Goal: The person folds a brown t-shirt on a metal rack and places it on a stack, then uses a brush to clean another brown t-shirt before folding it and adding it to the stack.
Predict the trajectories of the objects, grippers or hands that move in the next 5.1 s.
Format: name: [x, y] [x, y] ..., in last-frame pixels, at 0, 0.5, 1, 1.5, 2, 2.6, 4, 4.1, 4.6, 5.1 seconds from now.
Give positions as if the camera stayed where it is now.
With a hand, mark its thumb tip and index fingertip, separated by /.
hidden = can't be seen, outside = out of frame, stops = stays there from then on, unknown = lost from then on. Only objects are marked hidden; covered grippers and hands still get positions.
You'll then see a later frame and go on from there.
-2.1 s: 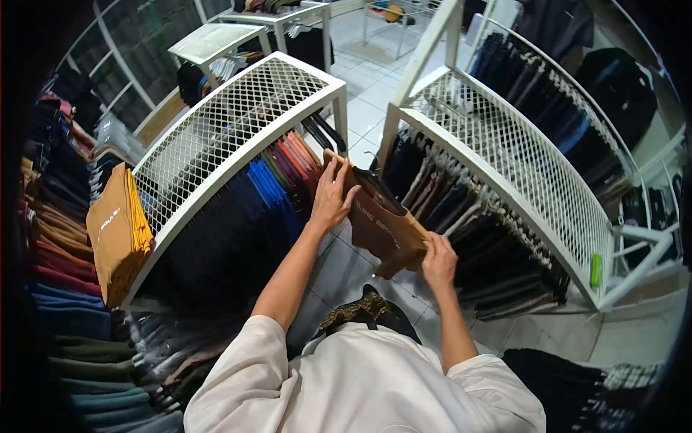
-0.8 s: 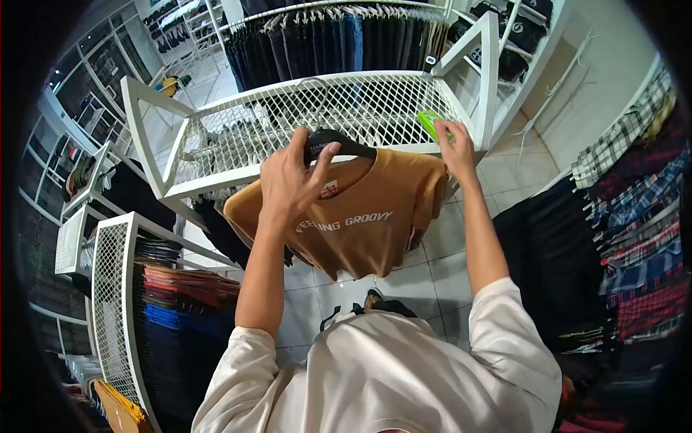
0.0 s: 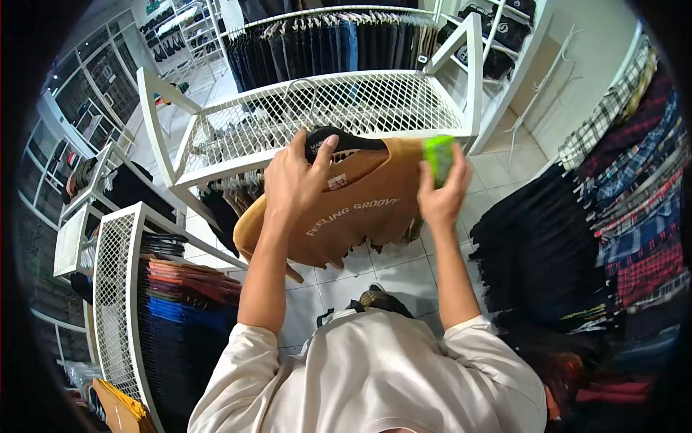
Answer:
brown t-shirt with white lettering: [348, 214] [332, 261] [331, 269] [340, 260] [343, 251] [338, 260] [356, 257] [357, 257] [362, 260] [351, 275]
black clothes hanger: [328, 141] [317, 179] [321, 190] [326, 187] [324, 183] [332, 225] [346, 244] [347, 244] [349, 241] [342, 218]
green cleaning brush: [438, 157] [417, 197] [410, 204] [425, 198] [434, 188] [455, 186] [415, 205] [434, 192] [427, 196] [425, 235]
left hand: [334, 139]/[299, 134] [323, 180]/[291, 169] [324, 192]/[298, 186] [331, 188]/[303, 179] [325, 185]/[303, 185] [326, 243]/[344, 207] [328, 247]/[353, 226] [327, 245]/[351, 225] [330, 248]/[354, 227] [343, 230]/[335, 213]
right hand: [425, 164]/[456, 144] [397, 208]/[437, 186] [391, 214]/[429, 192] [405, 209]/[442, 189] [418, 199]/[451, 179] [448, 192]/[467, 174] [405, 222]/[419, 182] [422, 206]/[437, 174] [420, 212]/[430, 180] [410, 265]/[405, 227]

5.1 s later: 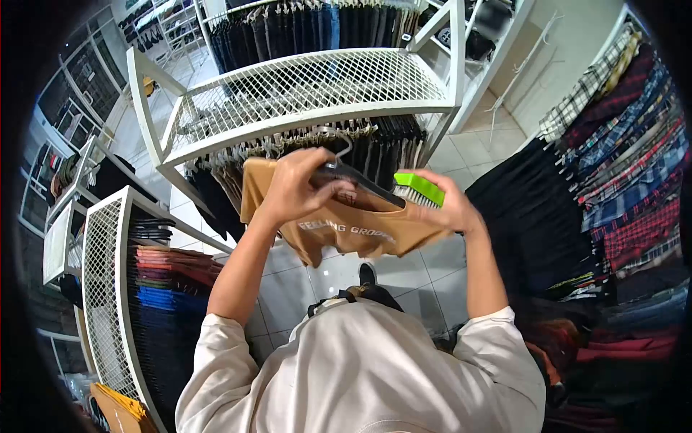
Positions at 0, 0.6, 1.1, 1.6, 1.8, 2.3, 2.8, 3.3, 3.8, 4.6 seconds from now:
brown t-shirt with white lettering: [351, 227] [396, 251] [367, 230] [355, 213] [360, 207] [352, 211] [351, 213] [350, 203] [356, 202] [368, 216]
black clothes hanger: [341, 171] [428, 168] [364, 167] [336, 168] [330, 168] [324, 169] [321, 167] [321, 161] [325, 171] [355, 189]
green cleaning brush: [418, 189] [444, 229] [415, 183] [414, 178] [451, 163] [445, 158] [448, 157] [454, 157] [451, 156] [423, 157]
left hand: [341, 183]/[334, 165] [440, 182]/[423, 162] [360, 162]/[352, 174] [328, 159]/[335, 171] [319, 161]/[328, 171] [313, 160]/[324, 177] [311, 162]/[320, 174] [316, 159]/[321, 174] [330, 177]/[321, 175] [338, 198]/[357, 170]
right hand: [408, 214]/[401, 179] [414, 243]/[431, 215] [402, 191]/[434, 167] [400, 191]/[432, 161] [438, 167]/[466, 153] [430, 163]/[459, 146] [434, 160]/[463, 146] [444, 159]/[468, 147] [444, 159]/[463, 141] [416, 171]/[428, 134]

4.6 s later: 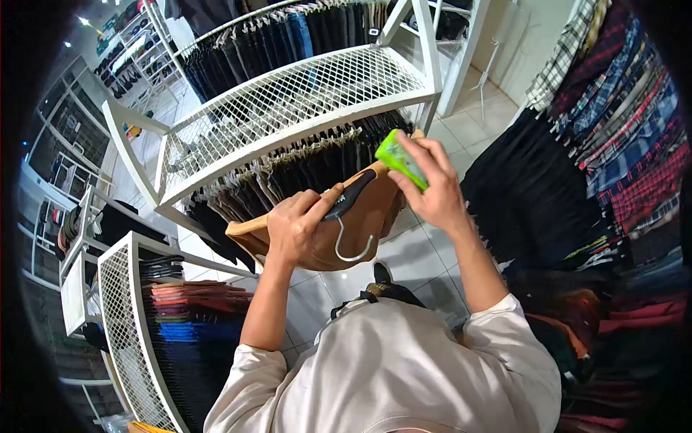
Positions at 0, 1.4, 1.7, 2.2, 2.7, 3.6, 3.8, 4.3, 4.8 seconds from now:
brown t-shirt with white lettering: [357, 227] [351, 193] [346, 175] [355, 162] [381, 201] [322, 225] [295, 204] [236, 97] [267, 115]
black clothes hanger: [339, 204] [328, 171] [332, 134] [344, 130] [392, 144] [304, 145] [271, 120] [223, 34] [246, 57]
green cleaning brush: [400, 159] [419, 102] [393, 78] stops
left hand: [325, 215]/[337, 184] [322, 182]/[326, 157] [340, 139]/[327, 132] [354, 131]/[335, 132] [404, 153]/[383, 119] [287, 167]/[286, 154] [247, 146]/[246, 138] [167, 82]/[162, 98] [212, 76]/[208, 92]
right hand: [396, 175]/[401, 134] [418, 101]/[422, 99] [392, 86]/[398, 72] [381, 101]/[381, 91] [424, 189]/[424, 179] [381, 144]/[377, 121] [362, 117]/[369, 105] [290, 26]/[297, 23] [283, 51]/[285, 53]

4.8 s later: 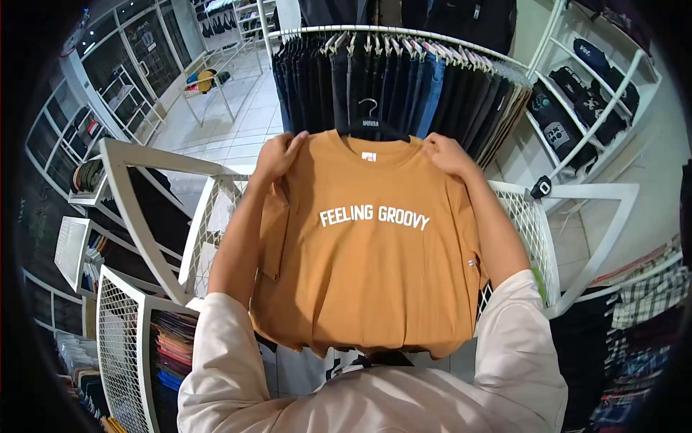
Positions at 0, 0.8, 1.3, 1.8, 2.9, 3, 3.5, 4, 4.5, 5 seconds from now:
brown t-shirt with white lettering: [368, 244] [365, 239] [367, 241] [365, 245] [372, 256] [373, 261] [372, 273] [374, 268] [356, 333] [361, 332]
black clothes hanger: [370, 126] [373, 135] [373, 155] [356, 155] hidden hidden hidden hidden hidden hidden
left hand: [306, 133]/[291, 149] [310, 142]/[303, 155] [307, 141]/[306, 150] [303, 139]/[304, 148] [334, 244]/[326, 239] [350, 277]/[338, 267] [354, 283]/[333, 277] [369, 292]/[342, 297] [320, 355]/[312, 353] [343, 384]/[334, 384]
right hand: [426, 145]/[425, 144] [369, 118]/[379, 108] [359, 142]/[359, 125] [362, 165]/[354, 150] [449, 181]/[454, 177] [448, 180]/[452, 178] [392, 203]/[402, 204] [370, 215]/[391, 228] [397, 295]/[402, 289] [363, 392]/[371, 373]

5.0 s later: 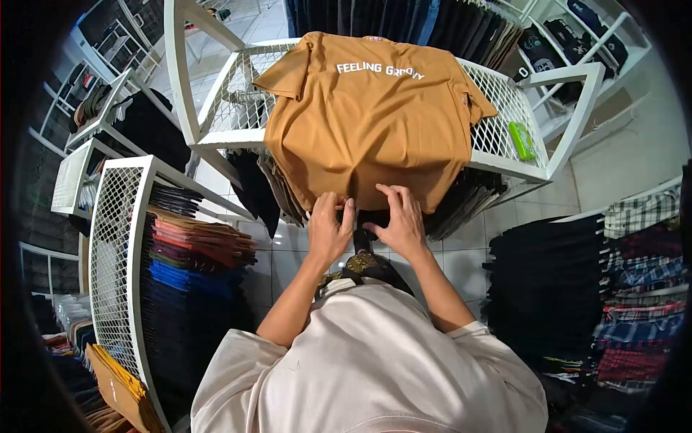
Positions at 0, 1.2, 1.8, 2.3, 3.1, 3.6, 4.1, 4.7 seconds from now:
brown t-shirt with white lettering: [373, 124] [372, 126] [373, 130] [371, 110] stops
black clothes hanger: hidden hidden hidden [353, 151] [395, 166] [390, 166] [359, 201] [255, 277]
left hand: [352, 201]/[341, 204] [317, 186]/[323, 195] [317, 200]/[311, 171] [321, 80]/[309, 52] [323, 141]/[321, 126] [321, 165]/[312, 161] [363, 224]/[360, 221] [244, 287]/[233, 277]
right hand: [371, 221]/[380, 188] [383, 205]/[394, 195] [406, 183]/[424, 161] [420, 65]/[436, 60] [418, 237]/[418, 219] [397, 225]/[389, 207] [399, 240]/[396, 217] [353, 246]/[334, 246]

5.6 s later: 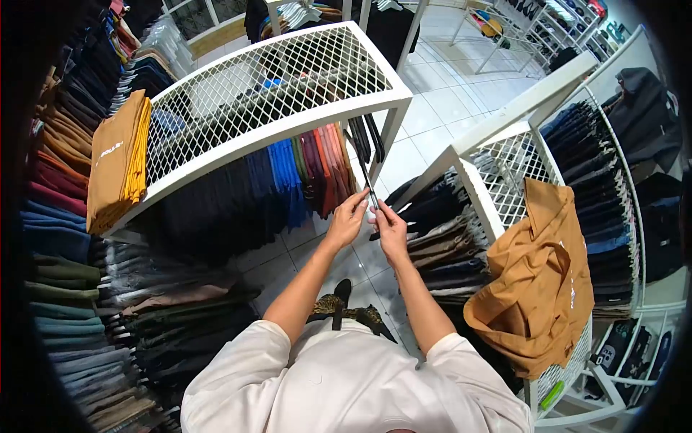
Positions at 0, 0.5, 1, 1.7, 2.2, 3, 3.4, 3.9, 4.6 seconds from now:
brown t-shirt with white lettering: [535, 284] [535, 284] [535, 284] [535, 284] [536, 287] [526, 285] [515, 277] [527, 271] [551, 330]
black clothes hanger: [365, 175] [352, 138] [356, 134] hidden hidden hidden hidden hidden hidden
left hand: [366, 201]/[367, 188] [345, 151]/[348, 146] [350, 150]/[354, 141] [479, 261]/[482, 252] [528, 262]/[529, 242] [561, 224]/[553, 218] [573, 192]/[565, 182] [589, 186]/[580, 182] [634, 247]/[630, 220]
right hand: [376, 211]/[378, 200] [354, 154]/[354, 146] [359, 151]/[359, 144] [488, 298]/[494, 288] [543, 348]/[550, 353] [574, 333]/[572, 333] [593, 292]/[591, 296] [603, 285]/[600, 286] [607, 425]/[610, 420]

